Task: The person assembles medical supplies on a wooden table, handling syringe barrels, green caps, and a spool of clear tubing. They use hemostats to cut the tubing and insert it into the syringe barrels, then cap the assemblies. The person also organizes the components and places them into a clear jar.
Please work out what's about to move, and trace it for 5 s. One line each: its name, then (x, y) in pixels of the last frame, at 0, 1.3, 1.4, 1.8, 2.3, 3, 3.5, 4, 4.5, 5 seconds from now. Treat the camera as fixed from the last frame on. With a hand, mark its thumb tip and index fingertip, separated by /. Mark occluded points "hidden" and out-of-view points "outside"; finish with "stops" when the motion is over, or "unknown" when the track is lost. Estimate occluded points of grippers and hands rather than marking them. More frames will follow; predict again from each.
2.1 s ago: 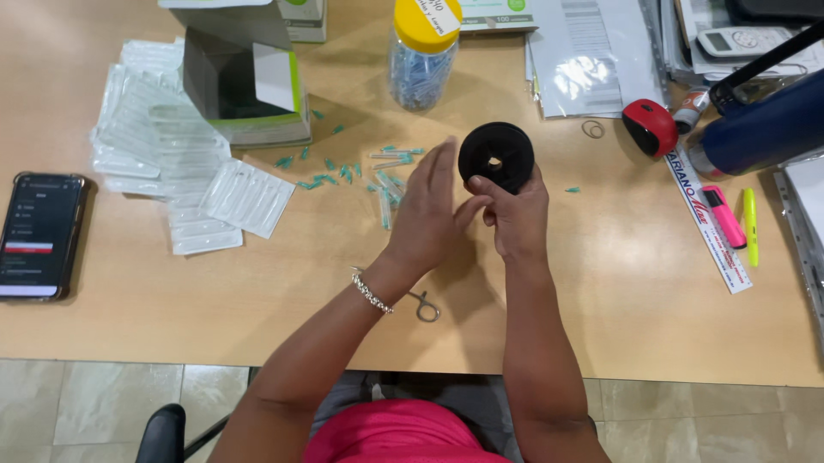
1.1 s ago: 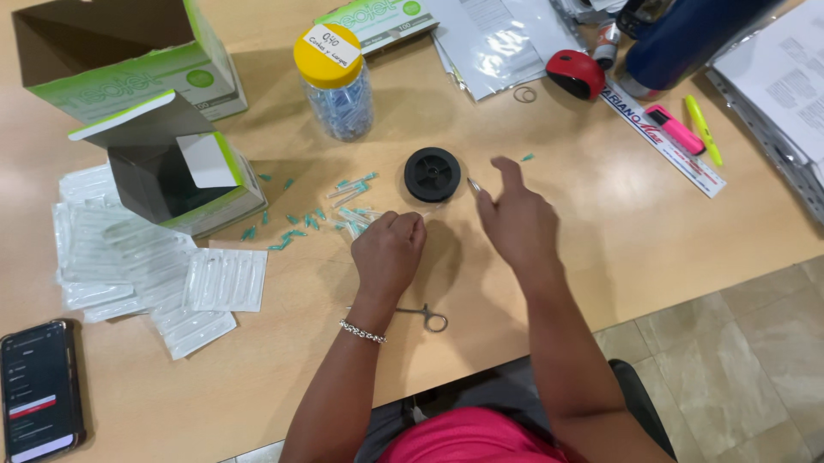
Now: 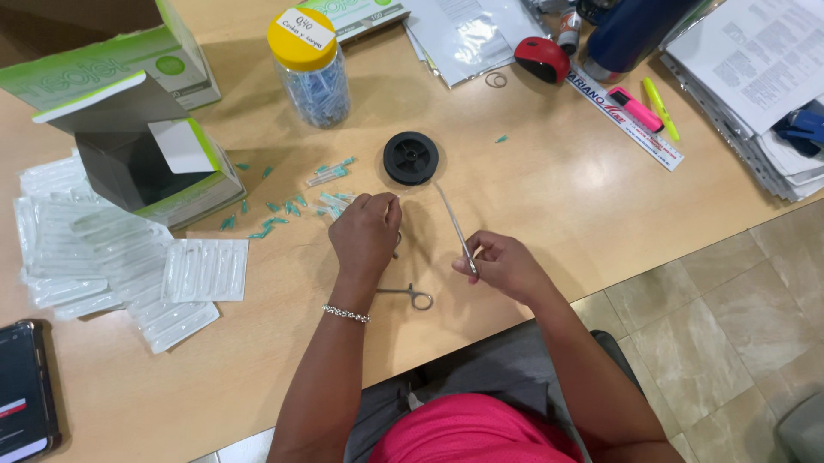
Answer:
steel scissors: (460, 237) (473, 205) stops
needle with green hub: hidden hidden hidden hidden hidden (357, 192) (347, 194) (366, 167) hidden hidden
clear needle cap: hidden hidden hidden hidden hidden (346, 189) (331, 187) (318, 196) hidden hidden
left hand: (392, 202)/(390, 199) (370, 193)/(373, 191) (377, 197)/(380, 195) (319, 176)/(315, 162) (337, 222)/(335, 235) (354, 195)/(357, 193) (330, 182)/(333, 187) (313, 195)/(310, 195) (342, 211)/(323, 207) (331, 192)/(334, 189)
right hand: (458, 266)/(467, 259) (426, 215)/(427, 195) (391, 207)/(392, 186) (502, 99)/(498, 99) (380, 174)/(369, 170) (364, 183)/(357, 183) (352, 200)/(361, 206) (368, 180)/(380, 189) (366, 187)/(375, 188) (372, 192)/(357, 186)

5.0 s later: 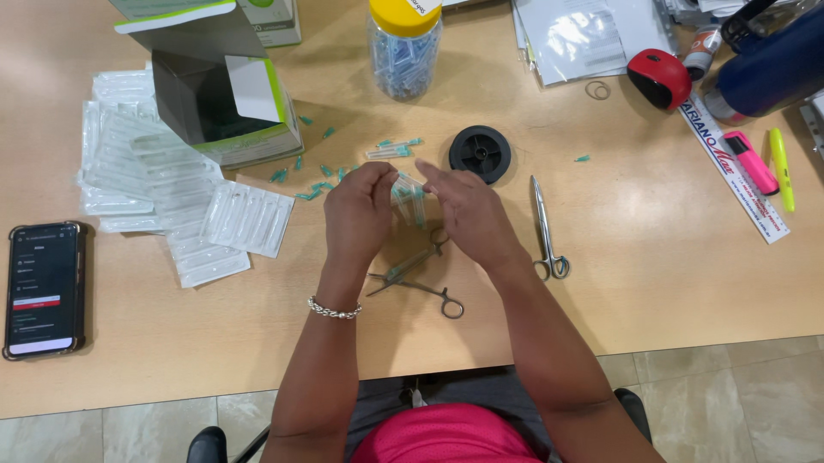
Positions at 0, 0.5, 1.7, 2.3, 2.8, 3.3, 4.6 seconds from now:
left hand: (392, 174)/(395, 172) (408, 192)/(416, 189) (379, 164)/(384, 164) stops
right hand: (436, 187)/(422, 177) (429, 184)/(430, 187) (446, 182)/(450, 179) (446, 188)/(447, 189) (447, 189)/(447, 190) (447, 189)/(445, 190) (434, 189)/(439, 176)

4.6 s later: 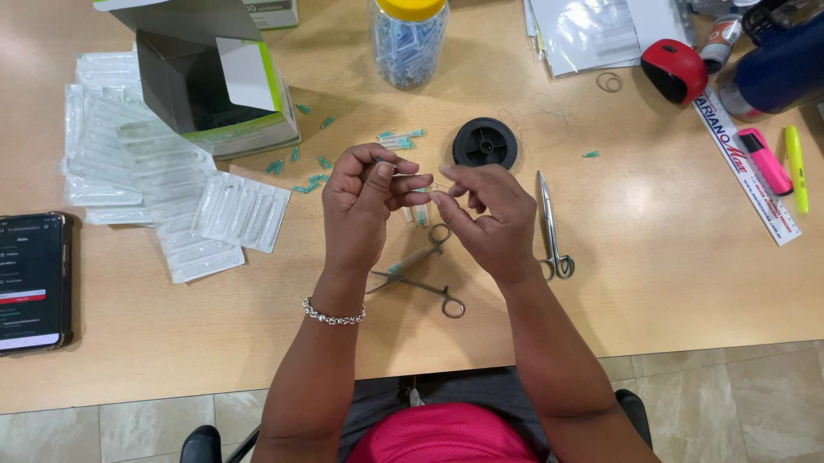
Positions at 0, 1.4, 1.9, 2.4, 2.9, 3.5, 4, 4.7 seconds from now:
needle with green hub: (400, 172) (410, 170) (407, 168) (408, 166) (444, 187) (430, 177) (442, 198) (452, 205)
left hand: (383, 162)/(391, 158) (402, 166)/(382, 133) (400, 166)/(367, 127) (402, 167)/(365, 126) (443, 193)/(398, 131) (427, 176)/(419, 166) (442, 190)/(445, 174) (452, 201)/(456, 186)
right hand: (438, 187)/(443, 174) (435, 184)/(443, 180) (439, 185)/(451, 175) (443, 185)/(449, 183) (441, 189)/(456, 167) (752, 177)/(742, 163) (471, 166)/(472, 151) (484, 167)/(480, 147)

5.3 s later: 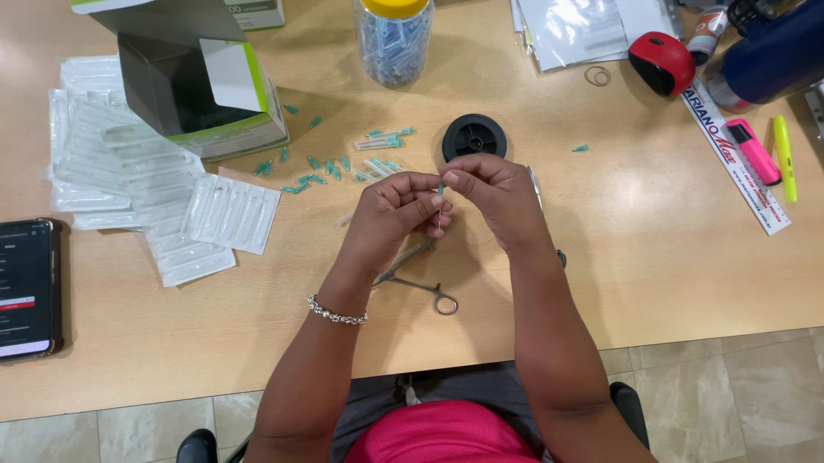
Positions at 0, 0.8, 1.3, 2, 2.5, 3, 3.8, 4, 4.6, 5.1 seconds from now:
steel hemostat: (409, 271) (409, 271) (409, 271) (409, 271) (409, 271) (407, 274) (433, 271) (414, 233) (404, 199) (409, 198)
needle with green hub: (440, 202) (442, 203) (443, 204) (444, 208) (430, 196) (376, 157) (367, 145) (364, 143) (392, 146) (395, 148)
left hand: (441, 199)/(444, 183) (442, 201)/(446, 185) (444, 202)/(446, 187) (446, 205)/(448, 191) (423, 187)/(424, 172) (368, 158)/(364, 149) (359, 149)/(355, 144) (352, 145)/(348, 142) (375, 148)/(367, 146) (378, 153)/(383, 147)
right hand: (449, 173)/(447, 165) (449, 174)/(448, 175) (452, 173)/(451, 179) (451, 173)/(451, 178) (458, 164)/(447, 156) (443, 306)/(425, 243) (441, 306)/(453, 272) (396, 295)/(413, 258) (388, 246)/(400, 240) (395, 246)/(407, 234)

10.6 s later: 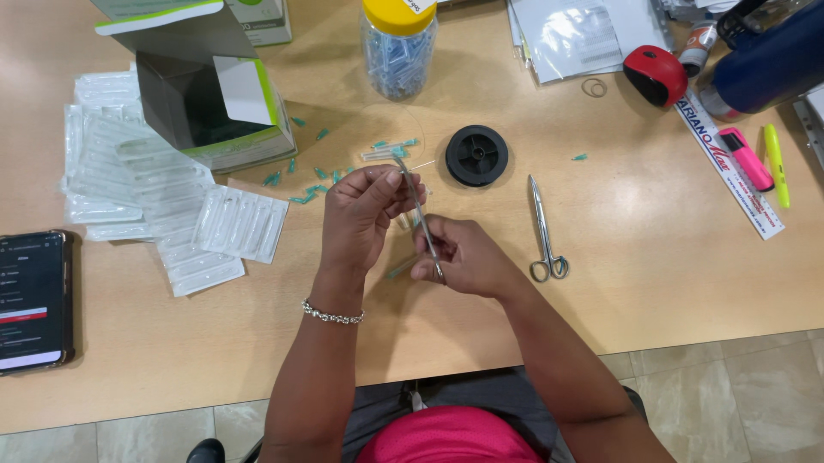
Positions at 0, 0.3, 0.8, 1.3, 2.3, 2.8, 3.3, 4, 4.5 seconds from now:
steel hemostat: (422, 217) (453, 273) (437, 285) stops
needle with green hub: (409, 168) (376, 149) (392, 164) (420, 180) hidden hidden hidden hidden hidden
length of thin clear thread: hidden hidden hidden (422, 177) (440, 183) hidden hidden (424, 191) (431, 187)
left hand: (396, 173)/(400, 172) (364, 158)/(373, 157) (383, 167)/(394, 164) (414, 179)/(424, 183) (421, 179)/(420, 179) (217, 156)/(217, 160) (380, 178)/(350, 151) (410, 199)/(412, 198) (417, 191)/(417, 186)
right hand: (409, 278)/(416, 253) (460, 310)/(462, 266) (458, 286)/(457, 266) (425, 182)/(426, 175) (455, 172)/(457, 168) (562, 133)/(559, 135) (458, 171)/(461, 174) (431, 184)/(442, 192) (442, 189)/(439, 180)

